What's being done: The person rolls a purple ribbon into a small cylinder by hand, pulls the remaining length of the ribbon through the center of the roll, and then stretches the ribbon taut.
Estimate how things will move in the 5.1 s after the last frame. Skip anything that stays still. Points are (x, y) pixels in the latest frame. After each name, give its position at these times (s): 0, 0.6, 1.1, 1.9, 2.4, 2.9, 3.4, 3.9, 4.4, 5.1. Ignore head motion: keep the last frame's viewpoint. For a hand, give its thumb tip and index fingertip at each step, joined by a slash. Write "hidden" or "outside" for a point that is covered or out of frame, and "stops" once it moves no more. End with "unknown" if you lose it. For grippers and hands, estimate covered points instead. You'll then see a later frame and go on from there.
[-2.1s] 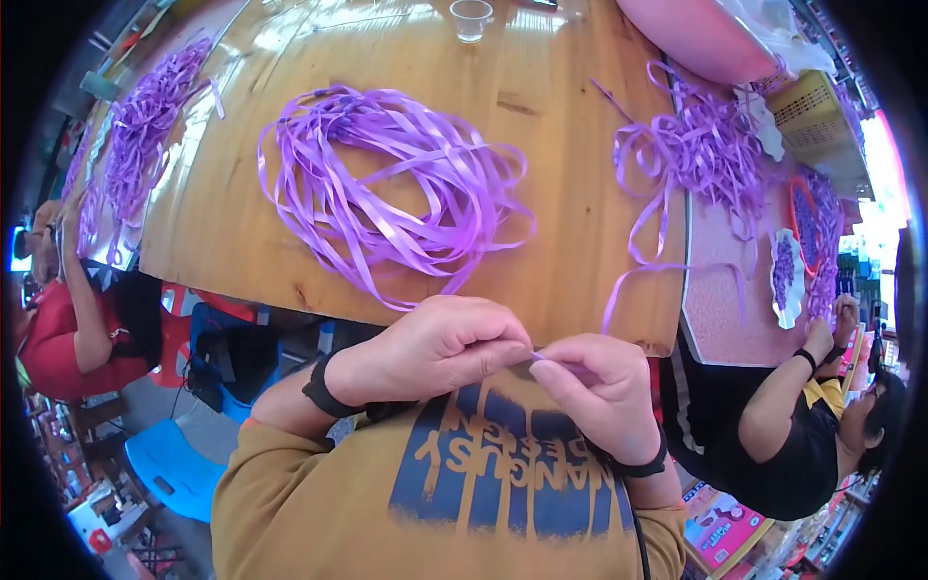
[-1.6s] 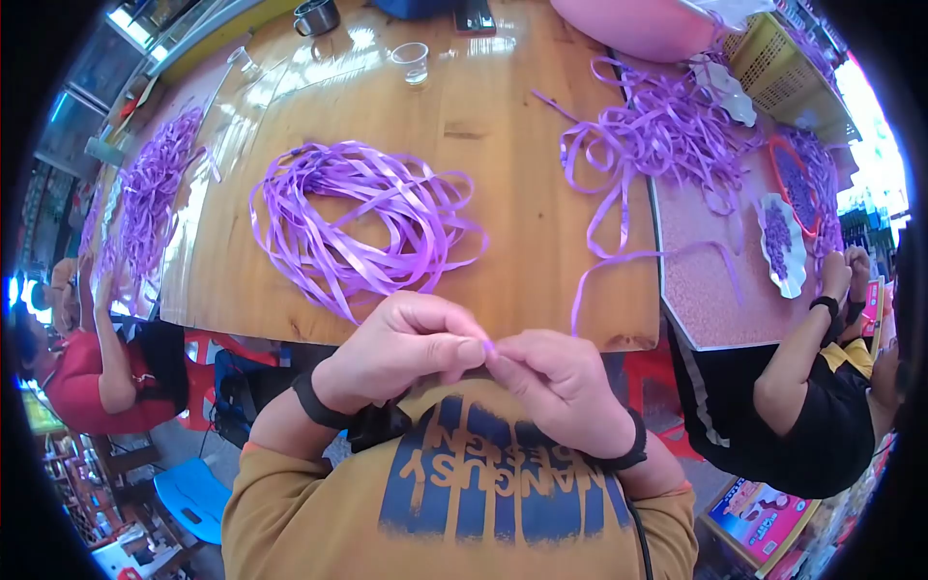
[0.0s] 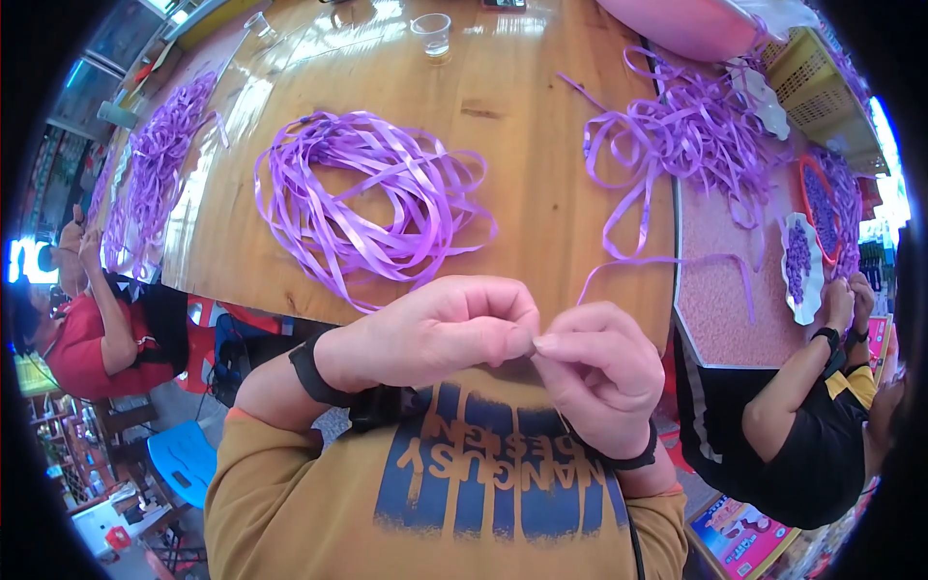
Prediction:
single purple ribbon strand: (612, 262) (605, 261) (603, 261) (605, 261) (594, 263) (588, 270) (582, 376) (512, 292) (537, 271) (570, 277)
left hand: (525, 344)/(522, 349) (514, 349)/(509, 334) (521, 324)/(538, 318) (499, 325)/(514, 326) (472, 320)/(487, 316) (477, 373)/(493, 356) (479, 380)/(500, 364) (310, 299)/(316, 297) (481, 354)/(482, 344) (469, 325)/(475, 314)
right hand: (542, 358)/(544, 344) (539, 348)/(540, 337) (555, 336)/(565, 322) (536, 344)/(549, 331) (536, 348)/(540, 349) (513, 385)/(521, 389) (819, 296)/(804, 299) (829, 258)/(819, 248) (486, 361)/(471, 293) (487, 335)/(486, 265)

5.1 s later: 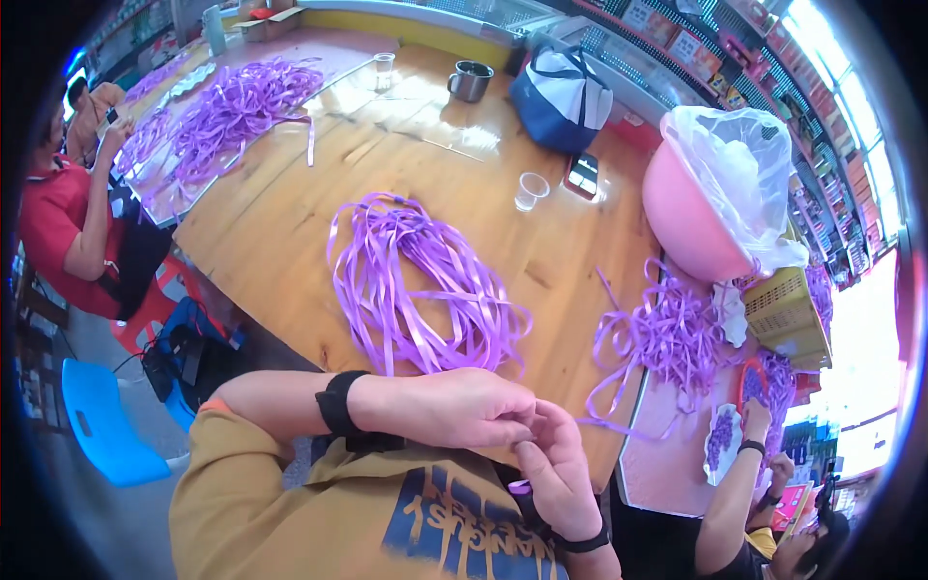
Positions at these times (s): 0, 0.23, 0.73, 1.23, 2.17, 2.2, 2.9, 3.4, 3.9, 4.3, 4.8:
single purple ribbon strand: (592, 422) (584, 418) (575, 418) (572, 422) (588, 418) (587, 417) (585, 414) (579, 412) (580, 414) (574, 416) (573, 416)
left hand: (521, 436)/(518, 429) (538, 375)/(525, 370) (532, 191)/(531, 191) (536, 192)/(530, 185) (553, 452)/(569, 434) (551, 450)/(565, 435) (540, 424)/(537, 419) (538, 432)/(528, 438) (530, 448)/(531, 443) (529, 453)/(524, 463) (531, 458)/(535, 463)
right hand: (520, 445)/(531, 398) (541, 436)/(548, 425) (552, 458)/(556, 454) (591, 457)/(589, 457) (564, 450)/(571, 447) (563, 450)/(570, 446) (548, 435)/(560, 423) (534, 445)/(547, 433) (536, 449)/(550, 441) (536, 465)/(547, 459) (539, 464)/(548, 461)

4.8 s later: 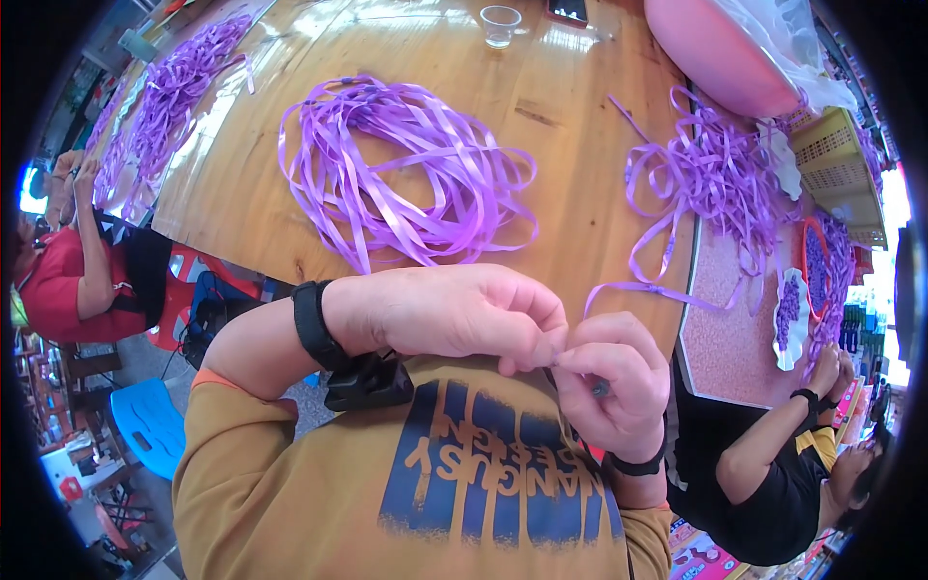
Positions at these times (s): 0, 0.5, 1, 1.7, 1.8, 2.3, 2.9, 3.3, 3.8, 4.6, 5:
left hand: (545, 358)/(553, 363) (542, 351)/(547, 343) (539, 353)/(541, 340) (556, 349)/(559, 354) (560, 350)/(563, 353) (543, 349)/(550, 334) (542, 356)/(554, 342) (554, 347)/(572, 335) (545, 345)/(562, 341) (503, 318)/(537, 303) (493, 332)/(500, 329)
right hand: (562, 363)/(570, 359) (562, 348)/(578, 326) (561, 355)/(582, 350) (569, 359)/(585, 354) (569, 357)/(588, 355) (562, 355)/(582, 346) (578, 344)/(595, 339) (569, 358)/(590, 348) (563, 362)/(585, 353) (553, 356)/(560, 348) (537, 377)/(547, 370)

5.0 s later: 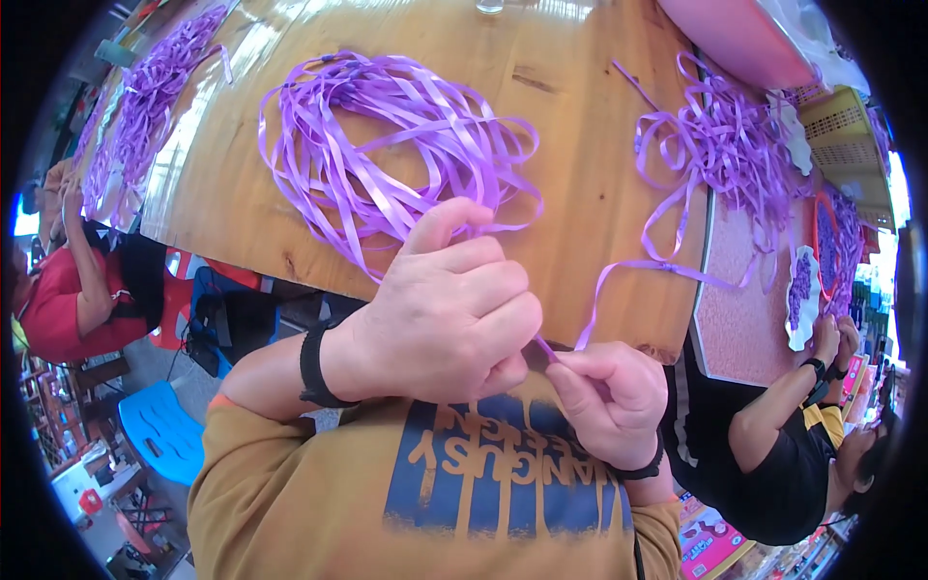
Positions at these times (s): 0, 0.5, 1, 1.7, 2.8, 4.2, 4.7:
single purple ribbon strand: (603, 275) (607, 276) (566, 280) (605, 356) (570, 308) (618, 327) (530, 336)
left hand: (499, 325)/(506, 322) (522, 343)/(521, 344) (222, 128)/(233, 134) (580, 363)/(593, 331) (127, 226)/(133, 238) (455, 298)/(453, 304) (307, 304)/(304, 299)
right hand: (548, 372)/(558, 366) (547, 365)/(553, 352) (677, 351)/(672, 330) (613, 382)/(615, 348) (798, 337)/(793, 332) (826, 336)/(818, 343) (796, 369)/(789, 387)

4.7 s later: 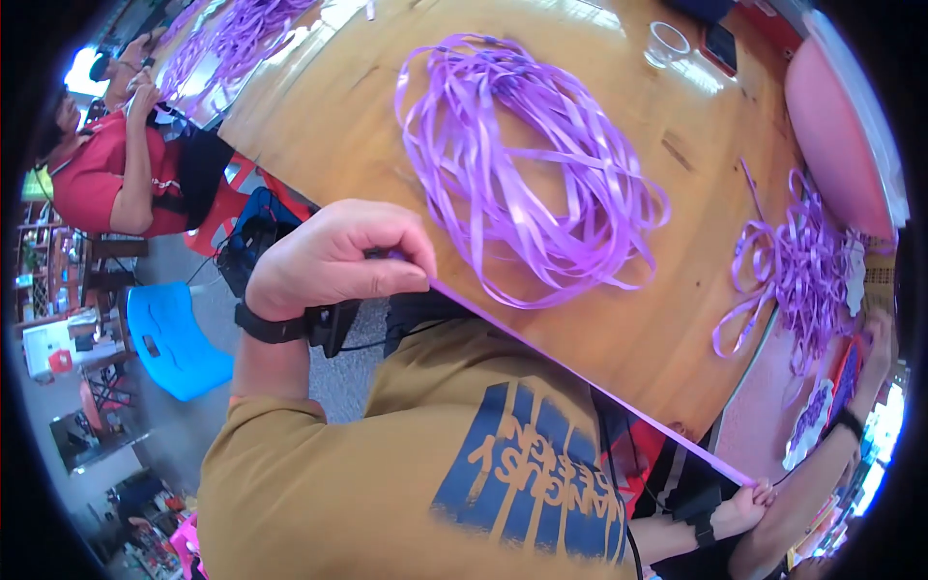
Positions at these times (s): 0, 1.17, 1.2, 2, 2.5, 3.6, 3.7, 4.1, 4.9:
single purple ribbon strand: (587, 380) (563, 307) (561, 300) (641, 397) (644, 380) (650, 386) (652, 392) (650, 416) (661, 383)
left hand: (421, 285)/(416, 277) (284, 183)/(325, 189) (285, 170)/(318, 181) (557, 313)/(567, 258) (610, 355)/(636, 339) (630, 381)/(639, 369) (630, 390)/(640, 377) (626, 418)/(643, 404) (647, 400)/(666, 375)
right hand: (777, 490)/(766, 503) (783, 464)/(791, 453) (782, 464)/(791, 453) (786, 461)/(783, 449) (654, 405)/(655, 376) (642, 395)/(650, 381) (643, 399)/(651, 388) (632, 428)/(649, 410) (666, 392)/(658, 391)

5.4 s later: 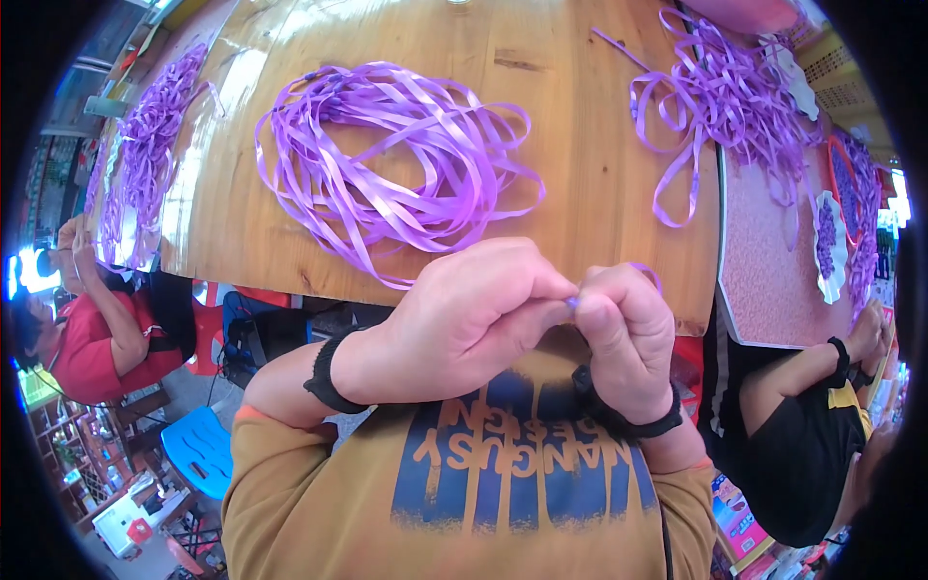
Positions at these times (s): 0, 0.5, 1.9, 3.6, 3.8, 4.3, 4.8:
single purple ribbon strand: (574, 303) (564, 311) (563, 279) (573, 323) (570, 320) (438, 152) (461, 137)
left hand: (558, 309)/(568, 290) (552, 326)/(556, 299) (547, 321)/(561, 304) (554, 337)/(579, 305) (553, 328)/(576, 299) (288, 101)/(298, 79) (428, 203)/(426, 164)
right hand: (582, 299)/(578, 311) (566, 317)/(560, 323) (584, 313)/(571, 320) (589, 314)/(562, 329) (585, 312)/(560, 326) (574, 240)/(588, 171) (610, 271)/(643, 216)

